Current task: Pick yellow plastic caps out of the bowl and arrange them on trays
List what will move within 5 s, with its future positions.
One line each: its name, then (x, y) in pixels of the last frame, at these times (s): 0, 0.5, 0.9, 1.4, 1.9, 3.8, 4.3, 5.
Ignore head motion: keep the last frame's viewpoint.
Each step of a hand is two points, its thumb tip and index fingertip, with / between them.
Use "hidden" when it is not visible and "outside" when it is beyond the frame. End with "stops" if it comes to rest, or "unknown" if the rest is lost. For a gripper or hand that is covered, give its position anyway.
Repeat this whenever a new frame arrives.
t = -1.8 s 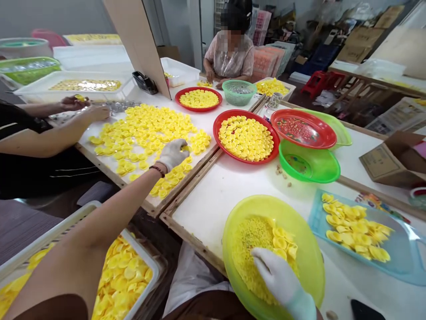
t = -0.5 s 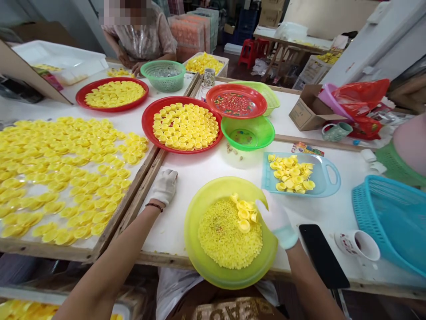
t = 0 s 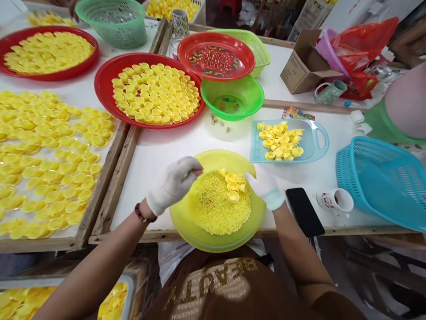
yellow-green plastic bowl: (218, 201) (251, 201) (248, 201) (249, 198) (244, 201) (247, 201) (247, 201) (239, 200)
red patterned round tray: (216, 57) (216, 57) (216, 57) (216, 57) (216, 57) (254, 148) (217, 159) (134, 184)
left hand: (196, 169)/(198, 168) (157, 208)/(147, 201) (172, 208)/(176, 208) (209, 153)/(210, 151) (214, 184)/(223, 175) (202, 176)/(198, 161) unknown
right hand: (247, 172)/(246, 169) (272, 179)/(273, 177) (274, 179)/(275, 176) (276, 179)/(273, 175) (267, 177)/(265, 172) unknown

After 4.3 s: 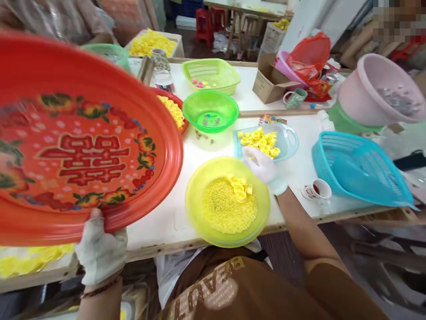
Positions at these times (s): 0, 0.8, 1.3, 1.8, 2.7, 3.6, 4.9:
yellow-green plastic bowl: (228, 202) (226, 204) (227, 190) (218, 203) stops
red patterned round tray: (198, 171) (122, 203) (122, 204) (102, 206) stops
yellow plastic cap: hidden hidden hidden hidden (209, 194) (212, 193) (198, 198)
right hand: (243, 160)/(241, 152) (257, 183)/(254, 181) (258, 181)/(257, 180) (241, 185)/(237, 174) (224, 202)/(219, 197) (223, 185)/(219, 187) (212, 189)/(207, 190)

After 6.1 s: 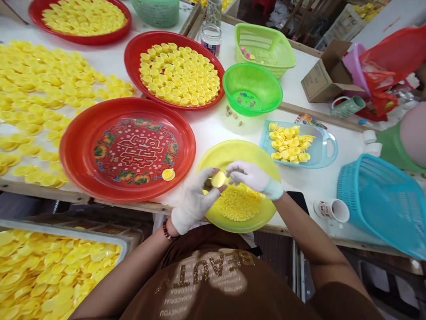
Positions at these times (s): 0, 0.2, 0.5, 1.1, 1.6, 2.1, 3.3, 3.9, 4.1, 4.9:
yellow plastic cap: (218, 180) (215, 175) (225, 180) (233, 181) (235, 180) (237, 180) (181, 165) stops
yellow plastic cap: hidden hidden hidden hidden hidden hidden (247, 187) (226, 180) (226, 178) (233, 182)
left hand: (222, 186)/(219, 174) (214, 183)/(215, 167) (221, 185)/(225, 173) (237, 172)/(236, 175) (233, 175)/(235, 182) (234, 176)/(237, 178) (189, 160)/(188, 157) (228, 187)/(227, 170) (229, 187)/(227, 170) (236, 191)/(237, 175)
right hand: (229, 177)/(226, 175) (228, 189)/(230, 181) (238, 194)/(235, 194) (242, 182)/(239, 182) (236, 182)/(234, 178) (245, 173)/(240, 171) (245, 189)/(241, 188) (230, 185)/(232, 182) (233, 203)/(233, 199) (241, 182)/(239, 185)

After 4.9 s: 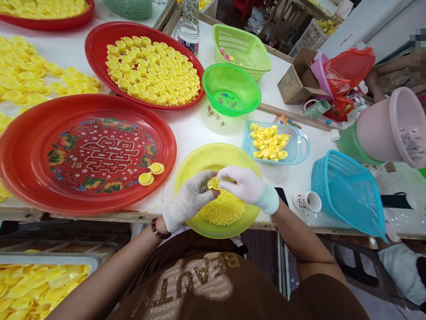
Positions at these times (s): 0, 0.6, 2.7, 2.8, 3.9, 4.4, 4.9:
yellow plastic cap: (214, 183) (219, 182) (161, 158) stops
yellow plastic cap: hidden hidden (209, 176) (214, 179) (174, 146) (161, 143) (162, 146)
left hand: (218, 192)/(219, 176) (218, 189)/(218, 178) (211, 184)/(211, 171) unknown
right hand: (223, 183)/(221, 186) (227, 173)/(221, 173) (221, 199)/(217, 198) (221, 186)/(217, 185) (233, 188)/(234, 188) (235, 189)/(236, 188) (234, 184)/(233, 188)

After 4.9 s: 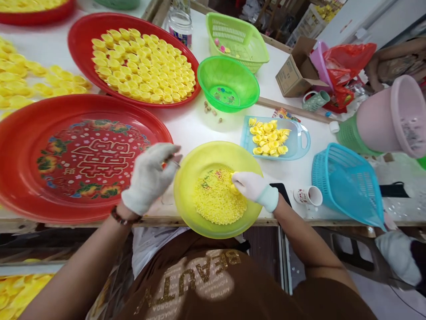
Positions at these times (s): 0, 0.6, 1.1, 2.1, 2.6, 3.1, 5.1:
yellow plastic cap: (233, 180) (221, 186) (212, 184) (218, 185) (188, 164) (154, 142) (154, 142)
left hand: (182, 159)/(182, 153) (223, 190)/(228, 180) (210, 188)/(212, 180) (218, 190)/(219, 183) unknown
right hand: (235, 183)/(234, 186) (229, 182)/(225, 185) (223, 199)/(220, 200) (225, 180)/(220, 181) (235, 185)/(232, 186) (226, 181)/(225, 179) (225, 202)/(229, 200)

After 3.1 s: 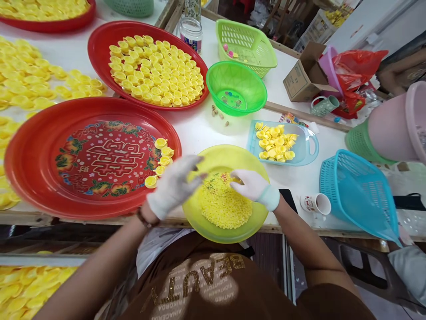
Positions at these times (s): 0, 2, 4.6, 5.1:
light blue plastic scoop: (282, 142) (282, 142) hidden (290, 143)
yellow plastic cap: hidden (153, 133) (163, 135) (163, 135)
left hand: (209, 177)/(209, 161) (160, 129)/(156, 131) (220, 157)/(222, 160) (214, 196)/(213, 191)
right hand: (231, 184)/(230, 182) (229, 205)/(233, 204) unknown

